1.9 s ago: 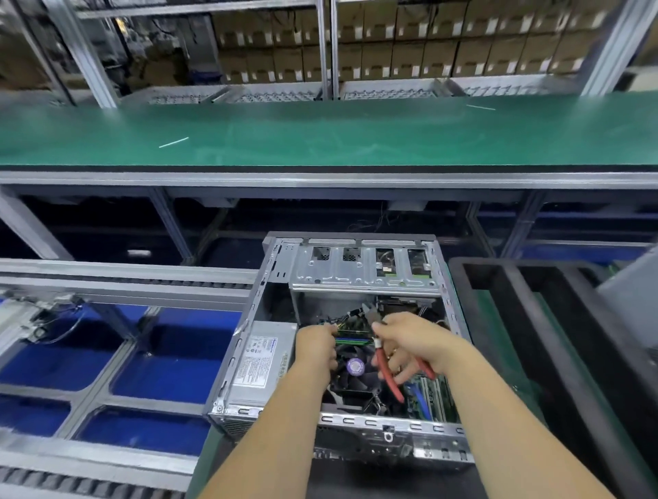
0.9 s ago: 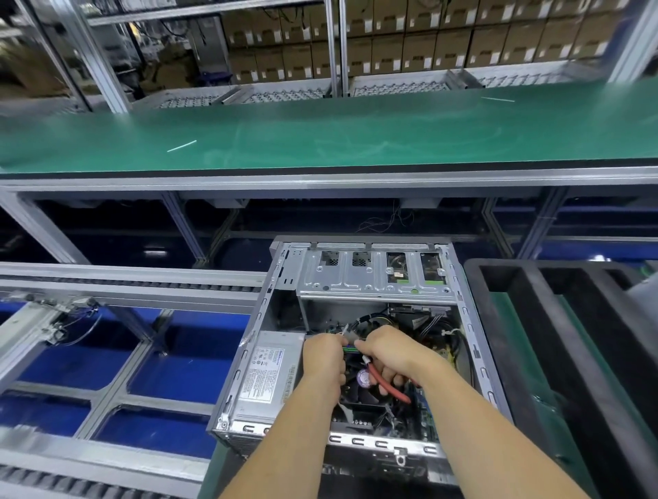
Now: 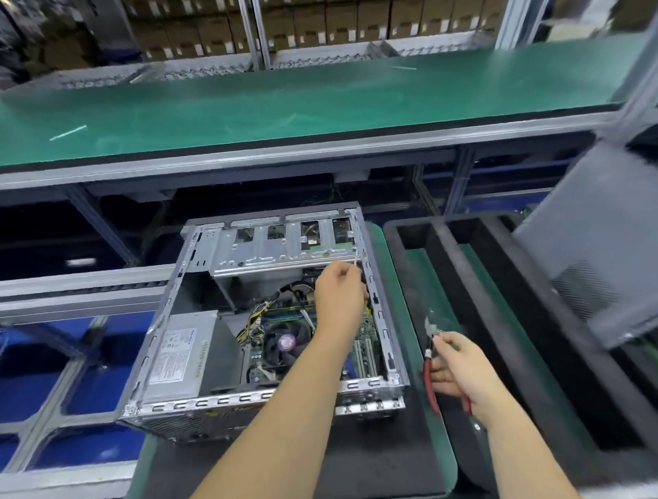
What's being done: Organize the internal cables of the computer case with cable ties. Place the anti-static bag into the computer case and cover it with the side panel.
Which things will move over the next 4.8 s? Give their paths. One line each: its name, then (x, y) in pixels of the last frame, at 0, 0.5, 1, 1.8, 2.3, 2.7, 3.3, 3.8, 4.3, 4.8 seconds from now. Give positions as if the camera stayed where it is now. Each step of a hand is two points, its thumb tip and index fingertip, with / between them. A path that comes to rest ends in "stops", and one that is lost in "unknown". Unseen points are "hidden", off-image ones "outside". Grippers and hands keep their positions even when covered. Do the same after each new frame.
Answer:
red-handled cutting pliers: (430, 362) (185, 384) outside outside outside outside outside outside hidden hidden
white cable tie offcut: (355, 260) (189, 309) hidden hidden hidden hidden hidden hidden hidden hidden
clear air-column plastic bag: hidden hidden hidden hidden hidden hidden hidden hidden (141, 319) (265, 322)
left hand: (352, 275)/(361, 282) (193, 318)/(205, 322) outside outside outside outside unknown
right hand: (433, 342)/(432, 352) (238, 318)/(214, 337) outside outside outside outside unknown

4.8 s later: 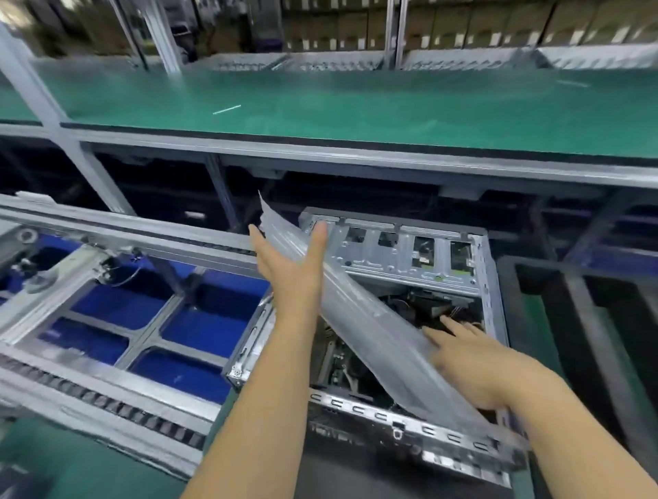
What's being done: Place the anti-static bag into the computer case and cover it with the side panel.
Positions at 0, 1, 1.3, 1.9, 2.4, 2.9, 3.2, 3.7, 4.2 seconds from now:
clear air-column plastic bag: (375, 334) (379, 326) (391, 339) (398, 348) (390, 350) (396, 354) (394, 356) (389, 362) (367, 348)
left hand: (329, 229)/(257, 222) (367, 283)/(359, 265) (378, 296)/(356, 269) (375, 318)/(358, 291) (373, 317)/(363, 284) (383, 324)/(378, 293) (387, 311)/(383, 298) (405, 330)/(388, 304) (429, 329)/(431, 323)
right hand: (463, 370)/(414, 356) (419, 378)/(410, 319) (404, 387)/(415, 353) (385, 381)/(450, 348) (386, 396)/(455, 354) (382, 405)/(430, 391) (383, 408)/(436, 409) (389, 375)/(416, 333) (430, 369)/(431, 341)

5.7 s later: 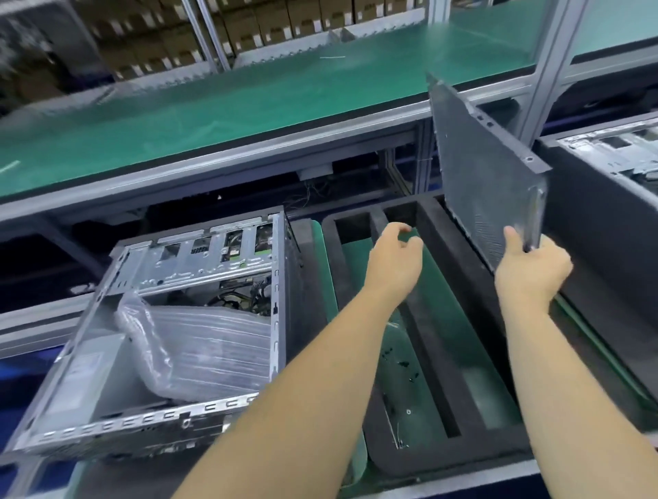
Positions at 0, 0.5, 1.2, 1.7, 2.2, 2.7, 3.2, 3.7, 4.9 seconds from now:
gray vented side panel: (483, 175) (344, 246) (110, 366) (123, 344) (131, 322) (143, 300) (188, 288) (203, 293) (154, 302)

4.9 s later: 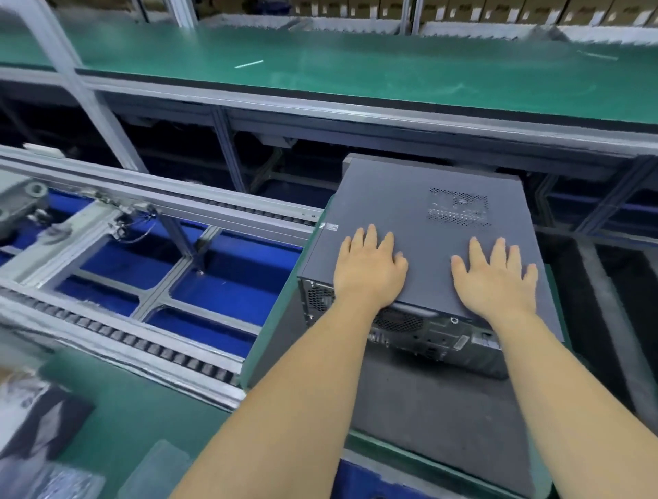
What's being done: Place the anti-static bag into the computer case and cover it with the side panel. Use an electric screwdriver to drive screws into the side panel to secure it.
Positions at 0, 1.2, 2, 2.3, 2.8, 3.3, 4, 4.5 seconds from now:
black electric screwdriver: hidden outside outside outside outside outside (210, 468) (453, 424)
left hand: (395, 255)/(386, 233) outside outside/(68, 494) outside/(77, 493) outside outside (182, 408)/(186, 415) (380, 368)/(385, 371)
right hand: (458, 257)/(476, 241) outside outside outside outside outside (190, 484)/(199, 471) (435, 437)/(438, 422)

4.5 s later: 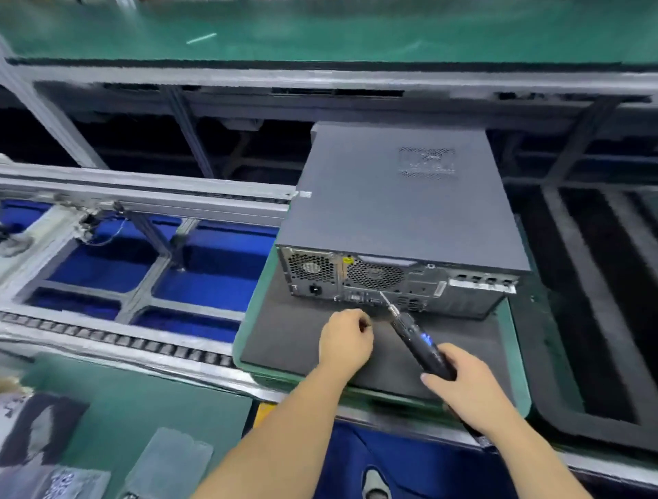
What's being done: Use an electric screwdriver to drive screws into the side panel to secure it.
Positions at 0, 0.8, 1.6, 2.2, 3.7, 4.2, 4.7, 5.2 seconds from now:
black electric screwdriver: (437, 365) (404, 380) (400, 371) (357, 362) (330, 354) (383, 396) (437, 416) (440, 413)
small silver screw: hidden (340, 297) (347, 291) (343, 261) (335, 255) hidden hidden hidden
left hand: (366, 328)/(370, 329) (342, 301)/(345, 300) (345, 296)/(350, 288) (346, 262)/(354, 262) (321, 244)/(328, 218) (348, 310)/(353, 294) (363, 330)/(367, 332) (387, 321)/(393, 314)
right hand: (421, 380)/(423, 365) (388, 394)/(391, 378) (380, 378)/(387, 372) (323, 360)/(342, 348) (294, 344)/(316, 346) (361, 388)/(369, 385) (416, 413)/(424, 405) (425, 423)/(427, 409)

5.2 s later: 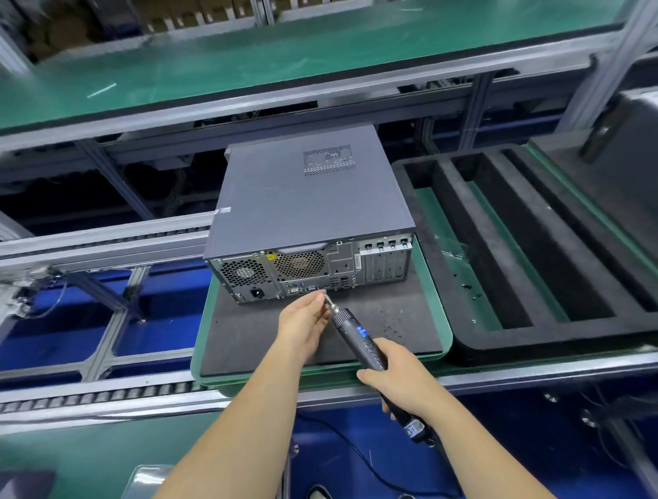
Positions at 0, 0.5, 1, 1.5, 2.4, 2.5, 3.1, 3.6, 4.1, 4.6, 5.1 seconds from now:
black electric screwdriver: (373, 362) (394, 359) (423, 339) (421, 324) (421, 319) (418, 319) (424, 344) (318, 423) outside outside outside
small silver screw: (325, 294) (341, 285) (402, 242) (400, 233) (399, 232) (399, 231) hidden hidden hidden hidden hidden
left hand: (324, 303)/(327, 296) (336, 285)/(344, 282) (377, 246)/(381, 235) (376, 254)/(379, 212) (381, 259)/(381, 213) (381, 260)/(380, 214) (379, 258)/(381, 216) (246, 400)/(242, 376) outside outside outside
right hand: (362, 374)/(363, 363) (377, 369)/(377, 359) (390, 346)/(403, 330) (390, 329)/(400, 316) (392, 318)/(402, 313) (393, 318)/(403, 315) (401, 335)/(406, 338) (302, 395)/(310, 405) outside outside outside/(159, 491)

